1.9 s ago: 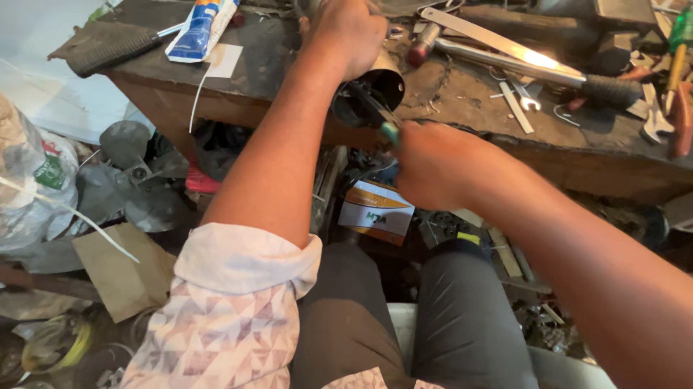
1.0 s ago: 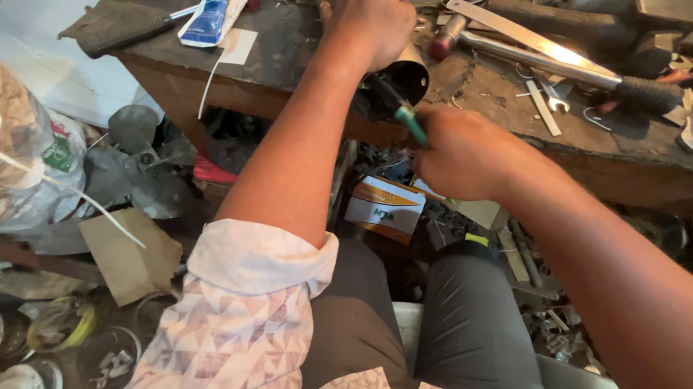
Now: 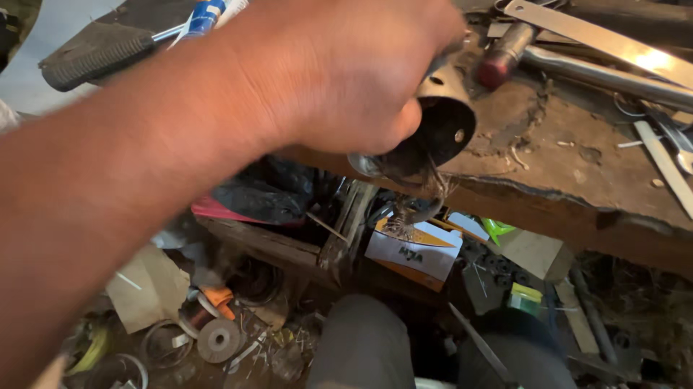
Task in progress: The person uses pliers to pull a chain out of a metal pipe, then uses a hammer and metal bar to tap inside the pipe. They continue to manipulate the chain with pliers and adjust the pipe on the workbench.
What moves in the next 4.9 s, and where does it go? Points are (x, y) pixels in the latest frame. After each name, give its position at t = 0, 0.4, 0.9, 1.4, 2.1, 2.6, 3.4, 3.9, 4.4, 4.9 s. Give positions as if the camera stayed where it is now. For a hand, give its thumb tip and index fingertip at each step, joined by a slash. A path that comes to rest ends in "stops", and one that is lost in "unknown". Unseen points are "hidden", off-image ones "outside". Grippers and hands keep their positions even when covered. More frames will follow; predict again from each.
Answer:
metal pipe: (417, 92) (417, 3) outside outside (427, 0) outside outside outside outside outside
green-handled long-nose pliers: (496, 365) (483, 329) hidden hidden (474, 321) (514, 282) (499, 210) (493, 201) (490, 184) (484, 188)
left hand: (400, 97)/(422, 58) (409, 13)/outside outside (434, 75)/outside outside outside/(502, 0) outside outside outside/(485, 10) outside
right hand: (543, 309)/(539, 280) (584, 271)/(582, 241) (642, 216)/(649, 187) (689, 215)/outside (603, 281)/(604, 238) outside/(543, 306) (545, 313)/(542, 256) (526, 306)/(540, 258) (544, 283)/(561, 270) (514, 289)/(531, 246)

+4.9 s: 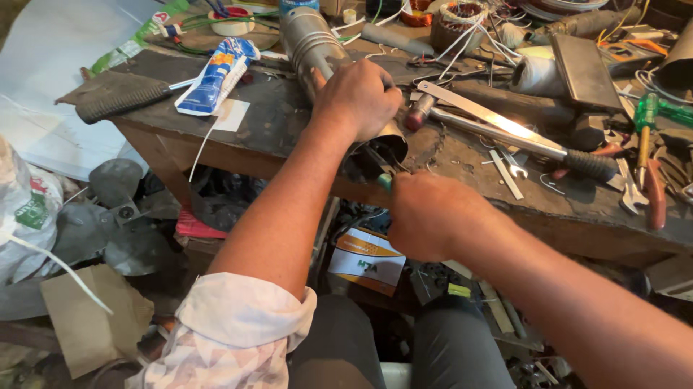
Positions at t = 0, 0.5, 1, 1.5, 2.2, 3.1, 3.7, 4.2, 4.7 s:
green-handled long-nose pliers: (390, 178) (382, 174) (397, 179) (389, 176) (381, 173) (388, 177) (382, 171) (375, 165) (393, 191)
right hand: (405, 225)/(415, 210) (392, 222)/(403, 210) (409, 227)/(417, 195) (406, 222)/(415, 199) (400, 221)/(412, 207) (400, 227)/(412, 194) (394, 219)/(407, 190) (384, 211)/(395, 186) (402, 241)/(415, 212)

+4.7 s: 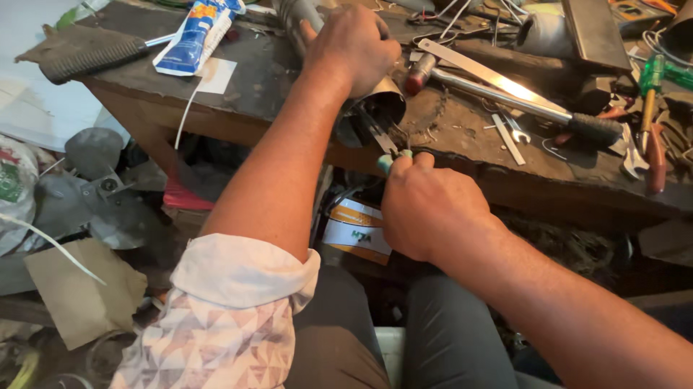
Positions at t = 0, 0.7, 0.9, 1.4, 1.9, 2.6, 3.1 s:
green-handled long-nose pliers: (392, 158) (385, 146) (384, 143) (383, 140) (377, 136) (411, 161) (420, 197)
left hand: (388, 48)/(380, 52) (386, 47)/(383, 50) (387, 45)/(381, 49) (388, 44)/(385, 44) (389, 48)/(382, 38) (389, 47)/(384, 49) (389, 43)/(389, 39)
right hand: (402, 210)/(415, 181) (389, 203)/(408, 166) (383, 208)/(408, 166) (395, 190)/(404, 163) (389, 191)/(402, 173) (438, 211)/(437, 190) (448, 264)/(421, 227)

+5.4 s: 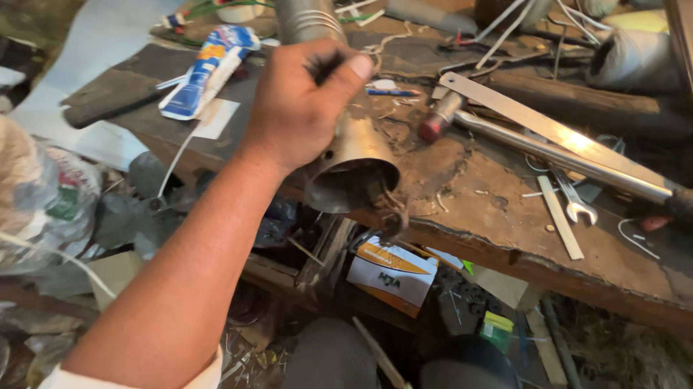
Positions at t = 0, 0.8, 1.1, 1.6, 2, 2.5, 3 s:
green-handled long-nose pliers: (392, 373) (437, 276) (397, 243) (378, 227) (363, 221) (362, 216) (381, 235)
left hand: (365, 68)/(365, 78) (392, 92)/(388, 80) (395, 91)/(380, 88) (383, 94)/(376, 80) (380, 94)/(376, 82) (389, 97)/(374, 74) (384, 93)/(373, 83)
right hand: outside/(389, 376) (457, 380)/(461, 308) (414, 324)/(421, 277) (394, 292)/(413, 265) (382, 297)/(402, 270) (376, 296)/(401, 269) (404, 320)/(423, 281)

